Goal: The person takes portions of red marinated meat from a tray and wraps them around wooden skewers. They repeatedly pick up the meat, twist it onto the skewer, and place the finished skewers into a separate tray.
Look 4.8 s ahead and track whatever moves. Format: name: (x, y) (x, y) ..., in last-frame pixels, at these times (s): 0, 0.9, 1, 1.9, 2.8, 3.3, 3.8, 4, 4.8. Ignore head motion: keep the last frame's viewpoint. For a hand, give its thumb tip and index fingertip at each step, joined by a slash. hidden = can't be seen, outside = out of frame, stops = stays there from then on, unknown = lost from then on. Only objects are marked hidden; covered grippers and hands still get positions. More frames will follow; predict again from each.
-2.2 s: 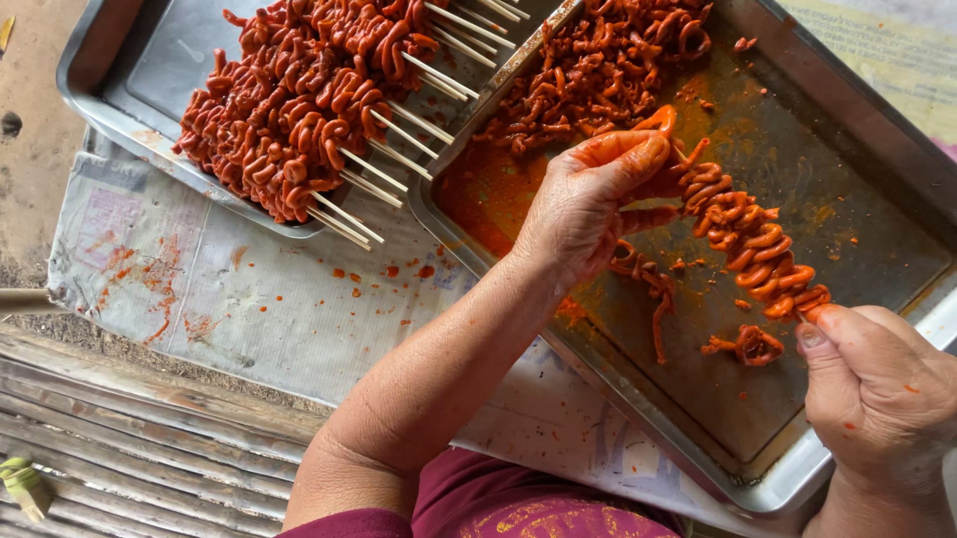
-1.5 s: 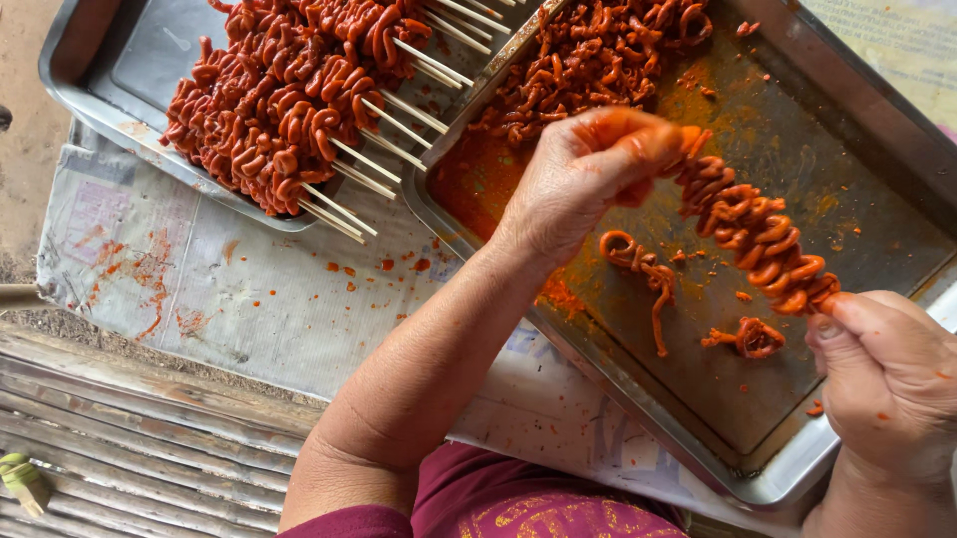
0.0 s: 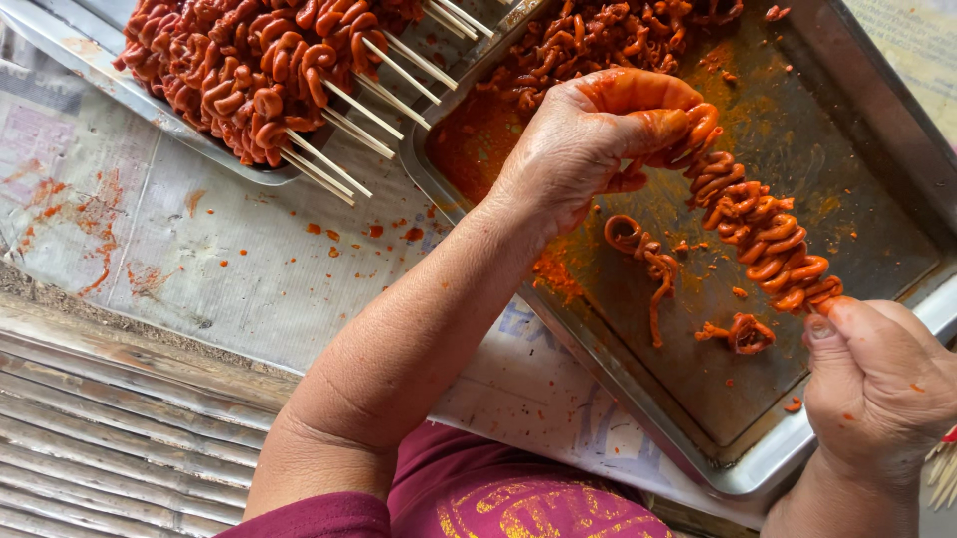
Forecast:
wooden skewer full of coiled red meat: (760, 227) (797, 214) (791, 213) (768, 231) (775, 242) (784, 265) (778, 249) (783, 232) (826, 214)
left hand: (690, 116)/(696, 105) (705, 148)/(700, 145) (693, 141)/(701, 134) (661, 110)/(673, 122) (683, 129)/(701, 125) (683, 151)/(696, 146) (696, 188)/(706, 157) (673, 213)/(713, 164) (707, 323)/(753, 257)
right hand: (817, 317)/(823, 313) (825, 315)/(820, 313) (817, 311)/(816, 314) (801, 322)/(812, 317) (801, 327)/(806, 319) (786, 338)/(800, 333) (795, 337)/(791, 326) (794, 339)/(797, 329) (828, 352)/(822, 328)

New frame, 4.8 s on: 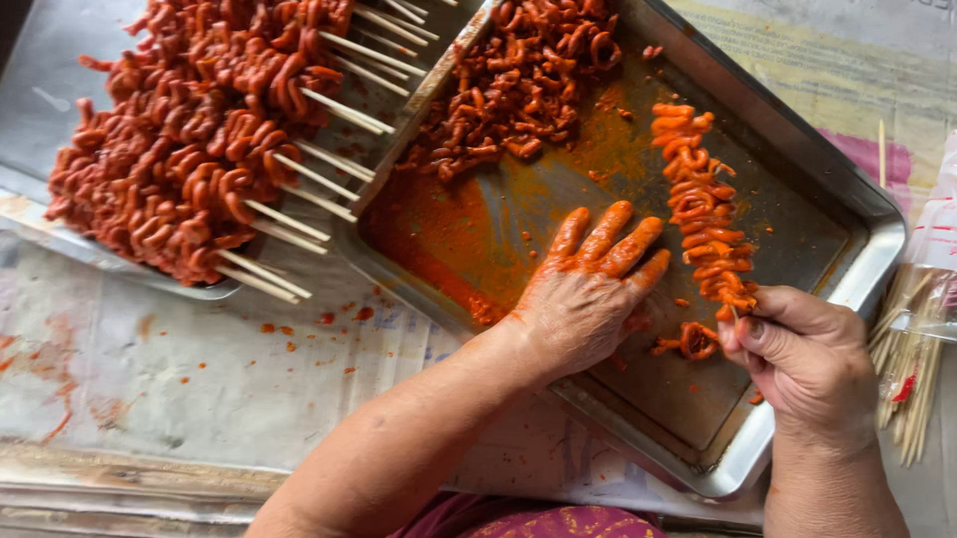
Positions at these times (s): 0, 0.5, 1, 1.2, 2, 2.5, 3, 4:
wooden skewer full of coiled red meat: (703, 209) (558, 68) outside outside outside outside outside hidden
left hand: (640, 322)/(662, 254) (681, 305)/(700, 240) (688, 322)/(708, 260) (692, 334)/(710, 267) (691, 326)/(712, 263) (693, 326)/(720, 248) (686, 328)/(713, 260) (667, 266)/(694, 244)
right hand: (751, 323)/(741, 303) (692, 177)/(688, 173) outside outside outside outside (821, 95)/(852, 87) outside

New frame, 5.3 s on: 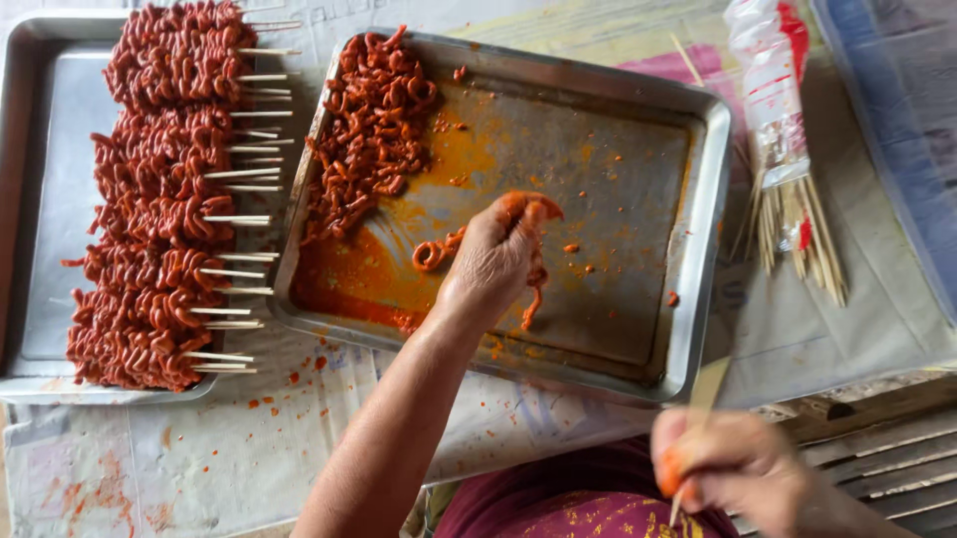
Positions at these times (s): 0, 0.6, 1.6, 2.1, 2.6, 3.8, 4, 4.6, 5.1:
thin bamboo skewer: (697, 433) (522, 159) (522, 240) (521, 243) (512, 228) (513, 236) (517, 231) (516, 229) (512, 238)
small curled piece of red meat: (534, 212) (521, 250) (462, 252) (466, 253) (480, 206) (459, 212) (465, 205) (467, 204) (469, 216)
left hand: (544, 219)/(556, 219) (512, 231)/(524, 228) (438, 200)/(446, 183) (460, 208)/(463, 186) (447, 202)/(479, 205) (428, 194)/(424, 165) (445, 198)/(457, 183) (434, 191)/(449, 187) (449, 200)/(465, 203)
right hand: (685, 499)/(685, 496) (592, 225)/(578, 204) (579, 263)/(566, 258) (566, 264)/(554, 254) (566, 259)/(556, 253) (566, 262)/(558, 252) (569, 259)/(561, 246) (566, 253)/(559, 247) (559, 259)/(553, 253)

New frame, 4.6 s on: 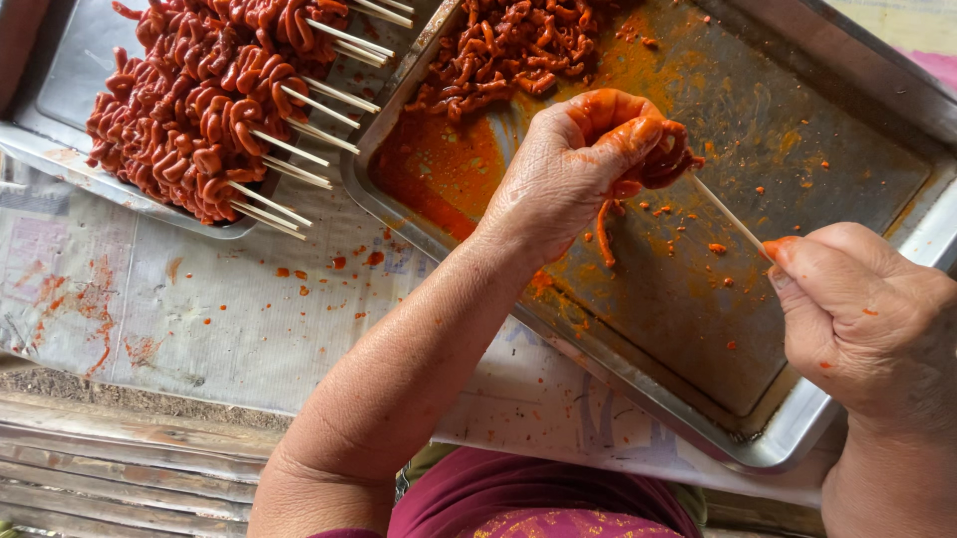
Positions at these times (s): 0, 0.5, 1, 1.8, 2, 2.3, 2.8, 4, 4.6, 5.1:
thin bamboo skewer: (725, 209) (712, 217) (713, 218) (707, 210) (705, 220) (699, 220) (715, 208) (707, 203) (814, 137) (783, 148)
small curled piece of red meat: (670, 155) (663, 170) (670, 162) (657, 144) (647, 158) (649, 145) (668, 146) (708, 191) (840, 205) (815, 212)
long strand of red meat: (604, 227) (604, 227) (604, 227) (604, 227) (604, 227) (604, 227) (604, 227) (604, 227) (604, 227) (560, 173)
left hand: (654, 124)/(664, 126) (665, 143)/(672, 153) (665, 138)/(677, 139) (622, 120)/(646, 115) (624, 120)/(641, 117) (617, 107)/(641, 97) (652, 121)/(673, 109) (691, 177)/(711, 173) (619, 152)/(622, 155) (633, 225)/(638, 216)
right hand: (775, 261)/(777, 252) (760, 264)/(763, 255) (753, 270)/(753, 256) (760, 267)/(757, 255) (753, 278)/(753, 267) (758, 281)/(756, 268) (761, 263)/(760, 251) (750, 273)/(757, 262) (850, 249)/(843, 233) (830, 257)/(830, 248)

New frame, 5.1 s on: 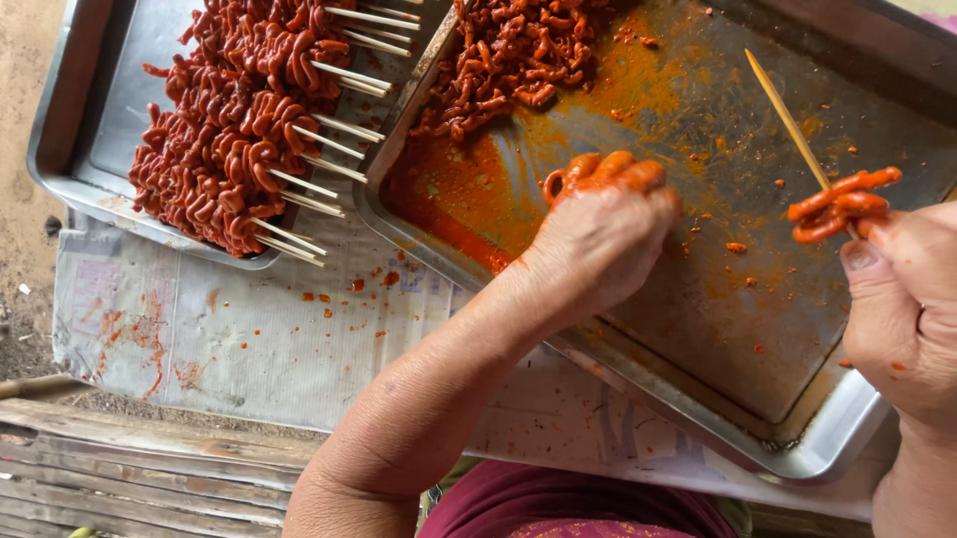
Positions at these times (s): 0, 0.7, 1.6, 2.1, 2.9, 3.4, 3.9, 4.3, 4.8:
thin bamboo skewer: (800, 142) (721, 190) (727, 192) (727, 196) (711, 198) (720, 208) (741, 205) (739, 193) (765, 180)
small curled piece of red meat: (839, 206) (774, 244) (774, 241) (760, 240) (752, 241) (761, 242) (775, 241) (781, 238) (795, 233)
long strand of red meat: (576, 179) (627, 161) (632, 161) (658, 159) (644, 143) (665, 155) (676, 153) (648, 145) (658, 159)
left hand: (645, 229)/(650, 220) (624, 112)/(650, 114) (642, 124)/(659, 127) (684, 132)/(685, 132) (629, 124)/(652, 125) (665, 146)/(681, 144) (648, 136)/(659, 119) (637, 138)/(638, 137) (632, 142)/(659, 128)
right hand: (858, 252)/(857, 243) (793, 270)/(790, 259) (801, 276)/(798, 266) (780, 270)/(776, 262) (781, 267)/(779, 262) (785, 263)/(780, 254) (790, 267)/(797, 256) (803, 268)/(810, 260) (809, 262)/(813, 253)

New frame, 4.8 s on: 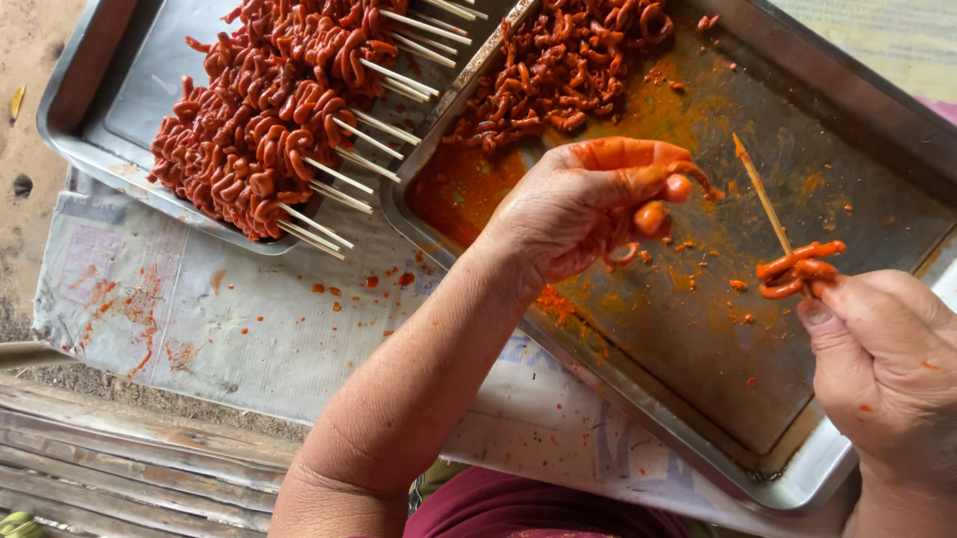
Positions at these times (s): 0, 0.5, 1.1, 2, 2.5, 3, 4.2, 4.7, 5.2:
thin bamboo skewer: (773, 217) (755, 226) (729, 239) (724, 240) (743, 229) (720, 235) (734, 239) (727, 246) (724, 233)
small curled piece of red meat: (797, 271) (786, 279) (767, 284) (763, 286) (768, 273) (756, 283) (771, 285) (766, 282) (762, 277)
long strand of red meat: (680, 187) (657, 186) (660, 189) (662, 185) (703, 174) (682, 191) (687, 195) (677, 209) (686, 198)
left hand: (656, 167)/(680, 156) (662, 159)/(651, 162) (666, 159)/(655, 150) (668, 162)/(652, 149) (669, 177)/(656, 179) (655, 166)/(657, 144) (650, 189)/(686, 144) (614, 105)/(626, 100) (545, 93)/(541, 94)
right hand: (808, 299)/(813, 291) (808, 308)/(804, 293) (785, 309)/(780, 293) (782, 314)/(779, 298) (776, 305)/(776, 293) (767, 306)/(765, 293) (787, 313)/(791, 303) (791, 306)/(776, 292) (780, 301)/(776, 289)

